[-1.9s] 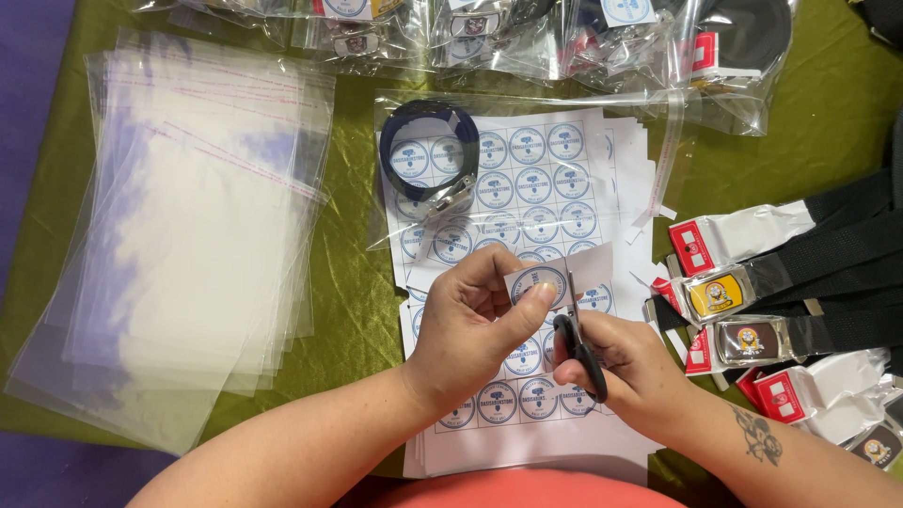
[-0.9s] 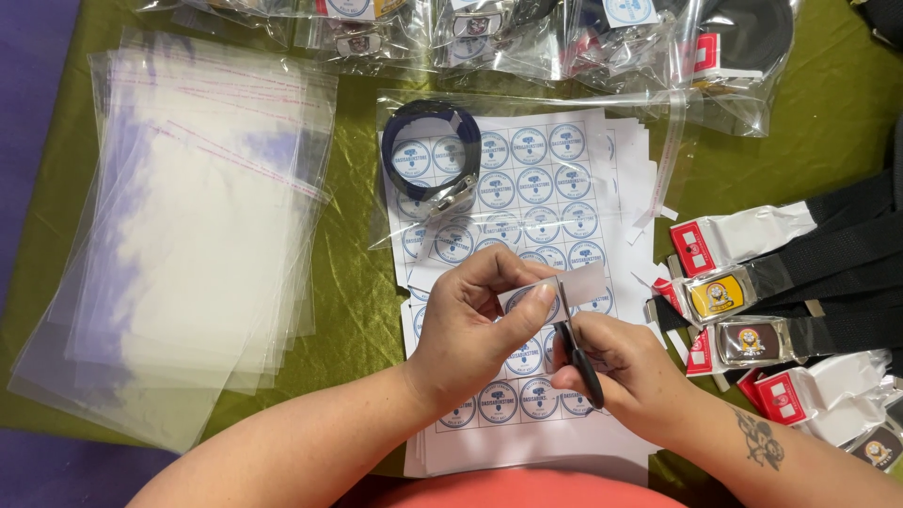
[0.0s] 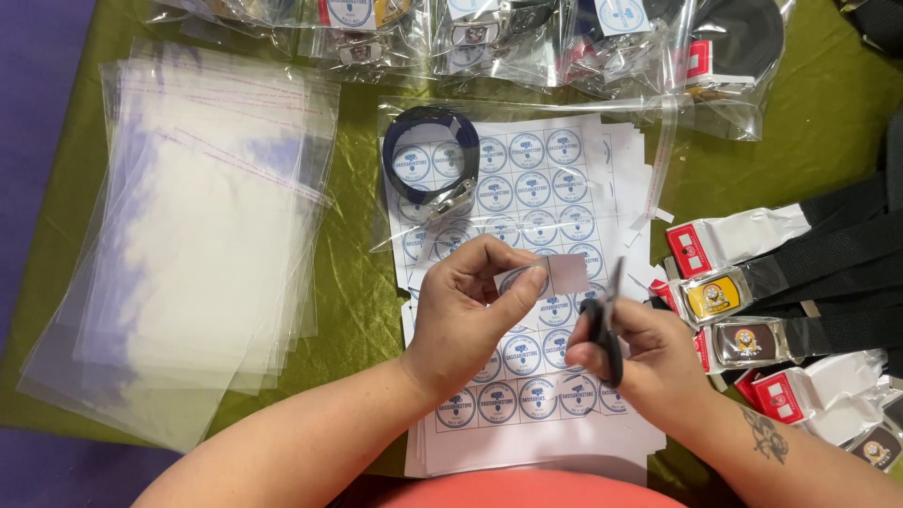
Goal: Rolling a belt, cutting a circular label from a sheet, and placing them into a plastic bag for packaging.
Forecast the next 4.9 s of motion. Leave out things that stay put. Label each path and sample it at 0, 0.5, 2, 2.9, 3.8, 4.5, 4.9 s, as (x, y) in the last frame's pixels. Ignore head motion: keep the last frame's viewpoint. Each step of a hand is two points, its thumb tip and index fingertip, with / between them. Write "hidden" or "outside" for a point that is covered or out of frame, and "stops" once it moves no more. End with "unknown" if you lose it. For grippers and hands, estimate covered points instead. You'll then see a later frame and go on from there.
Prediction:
black-handled scissors: (608, 323) (673, 295) (585, 295) stops
cut label with round blue logo: (522, 279) (545, 298) (642, 128) (648, 192) (650, 207) (599, 221) (580, 213)
small white paper offcut: (567, 274) (644, 279) hidden hidden hidden hidden hidden
rolled dark belt with metal buckle: (430, 161) (430, 161) (430, 166) (462, 178) (464, 173) (477, 182) (474, 178)
clear plastic bag: (529, 174) (529, 174) (515, 180) (548, 202) (556, 200) (559, 207) (562, 207)
left hand: (541, 280)/(530, 279) (563, 291)/(553, 292) (423, 204)/(381, 136) (452, 240)/(426, 153) (453, 231)/(432, 153) (462, 243)/(443, 161) (460, 238)/(442, 162)
right hand: (569, 352)/(576, 344) (650, 310)/(659, 311) (660, 156)/(659, 146) (672, 194)/(660, 205) (676, 220)/(681, 202) (608, 230)/(609, 255) (599, 209)/(571, 219)

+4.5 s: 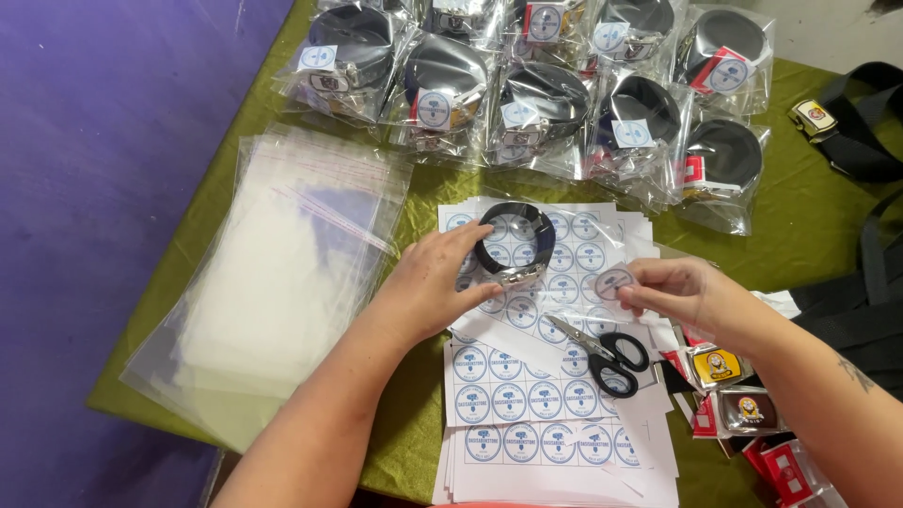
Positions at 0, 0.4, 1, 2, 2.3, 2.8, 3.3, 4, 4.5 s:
cut label with round blue logo: (614, 284) (598, 276) (546, 277) (504, 294) (493, 291) (489, 291) hidden hidden hidden
rolled dark belt with metal buckle: (515, 244) (513, 241) (518, 244) (517, 245) (516, 244) (518, 245) (518, 265) (518, 271) (516, 287)
left hand: (500, 292)/(489, 227) (498, 288)/(488, 227) (499, 303)/(491, 231) (508, 321)/(495, 232) (508, 321)/(495, 232) (496, 312)/(492, 234) (526, 322)/(487, 275) (543, 214)/(535, 214) (526, 215)/(521, 224)
right hand: (621, 291)/(622, 313) (613, 273)/(590, 281) (562, 286)/(553, 275) (522, 297)/(512, 294) (513, 299)/(523, 296) (540, 291)/(545, 298) (727, 309)/(719, 311) (598, 296)/(588, 293) (596, 288)/(591, 289)

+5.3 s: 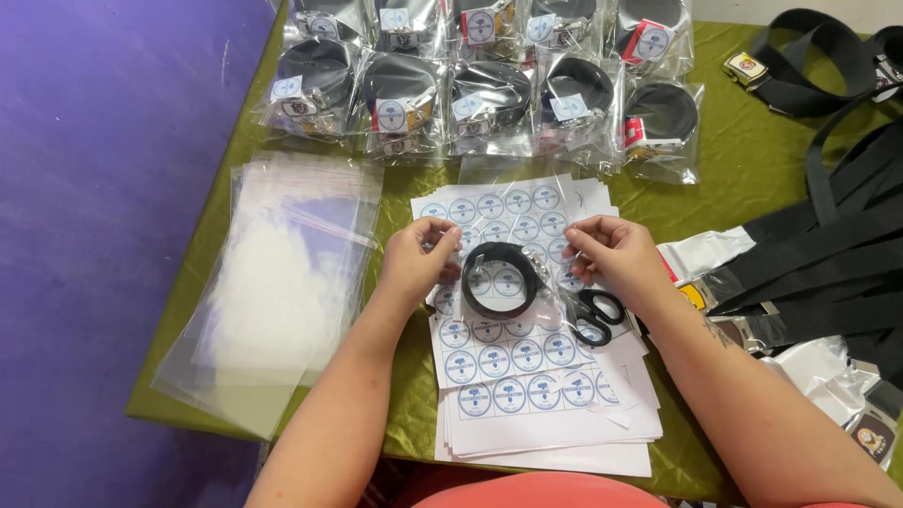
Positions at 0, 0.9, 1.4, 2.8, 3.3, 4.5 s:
rolled dark belt with metal buckle: (501, 281) (497, 261) (500, 279) (521, 236) (711, 49) hidden
clear plastic bag: (515, 254) (502, 243) (502, 268) (522, 245) (716, 55) hidden
left hand: (455, 232)/(457, 236) (436, 218)/(438, 236) (412, 201)/(432, 202) (487, 236)/(484, 218) (458, 220)/(462, 206) (471, 231)/(470, 212)
right hand: (569, 235)/(568, 233) (593, 222)/(590, 210) (591, 219)/(587, 223) (542, 253)/(535, 241) (730, 83)/(739, 77) (664, 91)/(677, 58)

